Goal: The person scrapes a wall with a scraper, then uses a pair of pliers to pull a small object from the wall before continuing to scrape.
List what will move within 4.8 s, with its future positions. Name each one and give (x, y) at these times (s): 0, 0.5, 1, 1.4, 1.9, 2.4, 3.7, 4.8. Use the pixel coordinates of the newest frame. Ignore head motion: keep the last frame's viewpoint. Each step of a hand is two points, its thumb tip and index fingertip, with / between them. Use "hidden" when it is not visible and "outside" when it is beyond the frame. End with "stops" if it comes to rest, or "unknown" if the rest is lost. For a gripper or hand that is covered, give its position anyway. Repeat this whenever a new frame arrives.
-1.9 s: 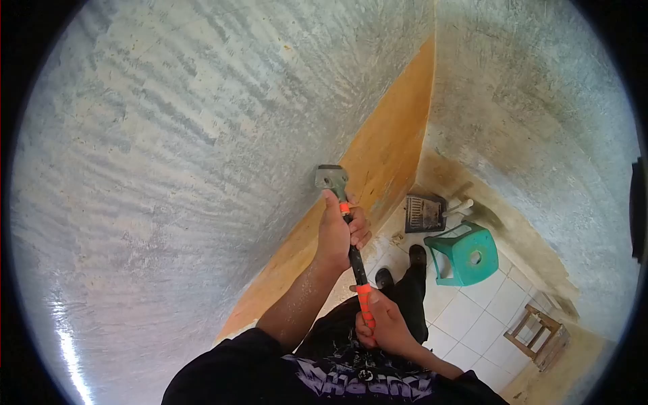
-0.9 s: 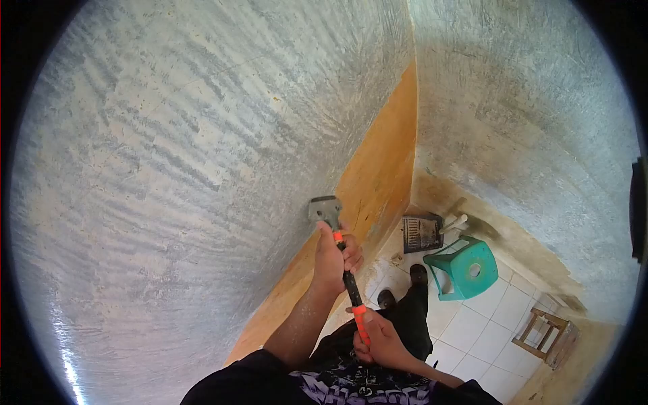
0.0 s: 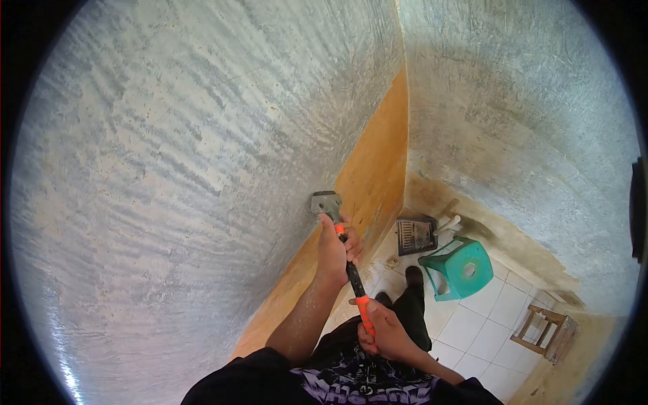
scraper with orange and black handle: (349, 263) (360, 249) (373, 263) (357, 259) (360, 249) (360, 251) (370, 231) (378, 216)
left hand: (320, 212)/(350, 217) (331, 194)/(360, 201) (349, 214)/(375, 219) (331, 216)/(352, 220) (332, 206)/(354, 218) (334, 204)/(355, 217) (345, 186)/(362, 200) (355, 164)/(371, 179)
right hand: (372, 301)/(352, 302) (381, 288)/(360, 287) (390, 302)/(372, 299) (381, 290)/(373, 277) (382, 280)/(370, 272) (383, 281)/(369, 273) (391, 268)/(377, 260) (403, 250)/(385, 248)

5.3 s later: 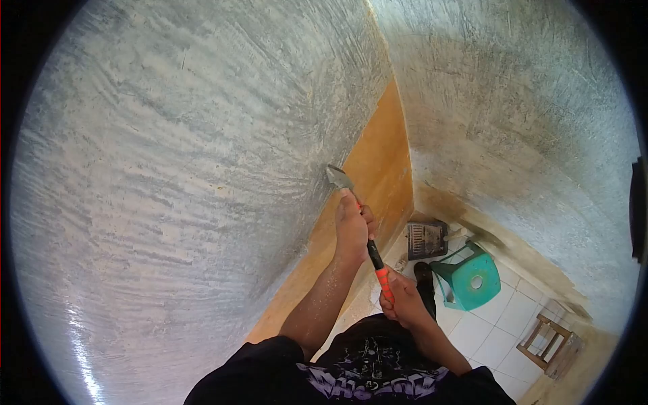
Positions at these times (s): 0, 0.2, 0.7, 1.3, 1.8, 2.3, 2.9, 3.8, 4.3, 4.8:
scraper with orange and black handle: (370, 238) (366, 238) (369, 233) (383, 204) (376, 220) (380, 216) (385, 208) (404, 180) (407, 167) (414, 157)
left hand: (343, 191)/(359, 206) (339, 190)/(359, 204) (345, 183)/(364, 198) (364, 151)/(379, 166) (352, 174)/(369, 190) (357, 168)/(372, 185) (361, 156)/(377, 173) (381, 129)/(396, 146) (387, 115)/(401, 134) (394, 107)/(407, 125)
right hand: (391, 274)/(377, 266) (389, 275)/(375, 267) (392, 271)/(377, 265) (403, 244)/(387, 243) (396, 256)/(379, 251) (398, 252)/(382, 250) (404, 243)/(385, 244) (423, 218)/(403, 222) (428, 203)/(408, 206) (433, 193)/(413, 197)

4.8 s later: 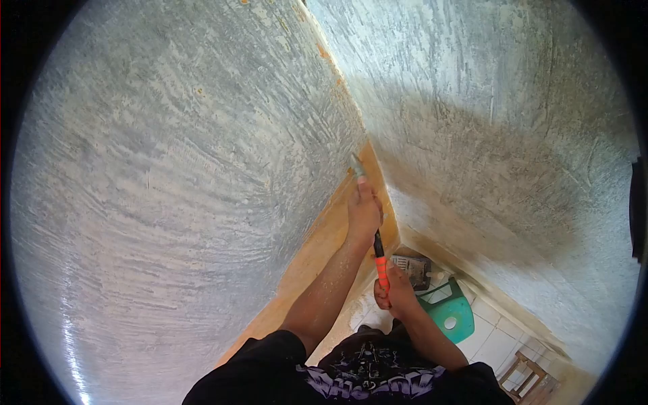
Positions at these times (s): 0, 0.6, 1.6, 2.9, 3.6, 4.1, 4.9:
scraper with orange and black handle: (376, 228) (374, 232) (377, 226) (307, 321) (312, 313) (315, 308) (322, 301)
left hand: (361, 178)/(373, 196) (357, 185)/(370, 202) (363, 178)/(374, 194) (280, 290)/(299, 297) (288, 281)/(304, 290) (289, 276)/(308, 285) (299, 266)/(316, 275)
right hand: (391, 263)/(373, 262) (389, 266)/(371, 264) (391, 258)/(372, 258) (325, 350)/(326, 335) (328, 343)/(329, 329) (331, 340)/(331, 327) (341, 335)/(339, 321)

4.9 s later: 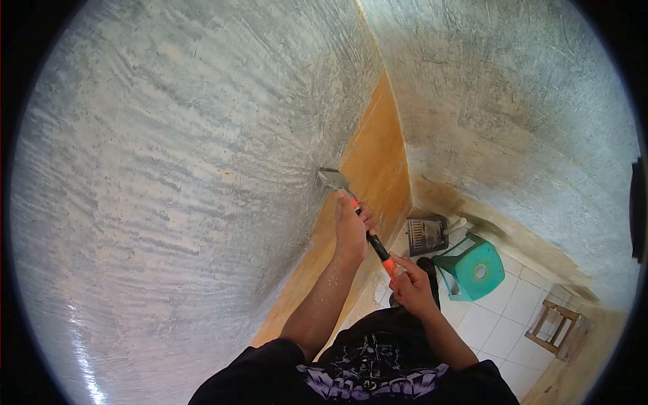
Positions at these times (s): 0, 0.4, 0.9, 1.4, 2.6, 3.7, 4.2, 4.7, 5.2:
scraper with orange and black handle: (369, 232) (370, 229) (369, 229) (371, 223) (377, 212) (387, 194) (383, 196) (386, 192) (390, 175)
left hand: (340, 191)/(358, 201) (341, 187)/(360, 197) (340, 186)/(360, 196) (344, 179)/(362, 190) (349, 166)/(369, 175) (356, 153)/(377, 162) (355, 151)/(374, 161) (357, 148)/(377, 158) (359, 137)/(381, 147)
right hand: (395, 271)/(388, 257) (398, 268)/(391, 256) (397, 268)/(391, 255) (399, 261)/(392, 250) (402, 251)/(395, 242) (410, 236)/(402, 228) (407, 237)/(400, 228) (411, 233)/(403, 225) (411, 217)/(405, 210)

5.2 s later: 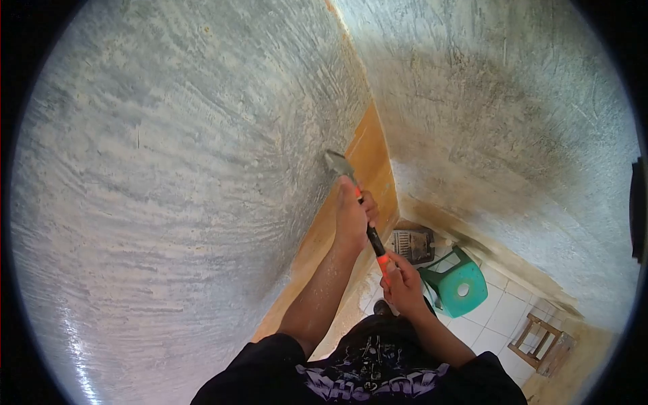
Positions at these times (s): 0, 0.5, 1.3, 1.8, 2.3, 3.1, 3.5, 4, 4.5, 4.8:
scraper with orange and black handle: (369, 223) (363, 236) (361, 240) (370, 227) (368, 225) (377, 214) (388, 221) (385, 220) stops
left hand: (338, 184)/(360, 193) (338, 191)/(358, 201) (335, 196)/(357, 205) (342, 184)/(363, 194) (340, 181)/(362, 192) (350, 168)/(369, 180) (372, 172)/(383, 183) (368, 169)/(380, 178) stops
right hand: (387, 265)/(383, 253) (384, 277)/(376, 266) (383, 276)/(377, 264) (390, 265)/(382, 254) (389, 262)/(380, 251) (395, 252)/(384, 243) (408, 254)/(387, 263) (403, 250)/(389, 266) stops

